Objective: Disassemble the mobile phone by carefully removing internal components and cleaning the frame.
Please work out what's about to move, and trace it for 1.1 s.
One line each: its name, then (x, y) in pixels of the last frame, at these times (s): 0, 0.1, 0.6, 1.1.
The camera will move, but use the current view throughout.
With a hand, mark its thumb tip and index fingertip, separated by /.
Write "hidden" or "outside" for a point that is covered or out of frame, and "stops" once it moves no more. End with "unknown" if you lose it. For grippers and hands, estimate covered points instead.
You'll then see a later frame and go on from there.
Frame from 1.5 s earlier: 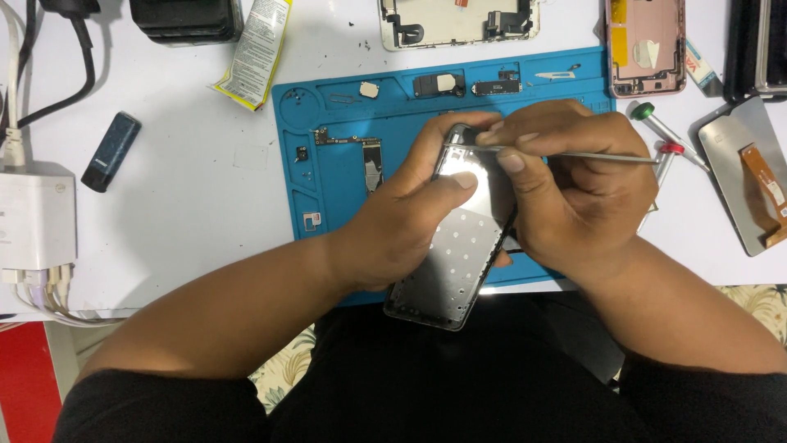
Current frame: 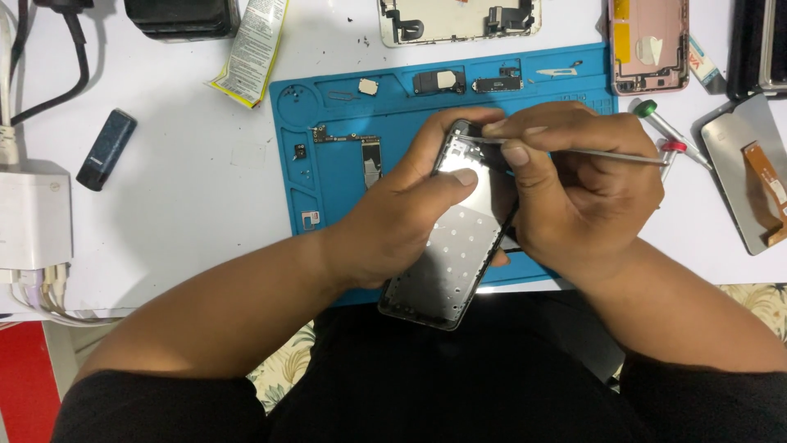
right hand: (516, 139)/(539, 137) (516, 137)/(539, 135) (520, 137)/(550, 138) (507, 154)/(531, 149)

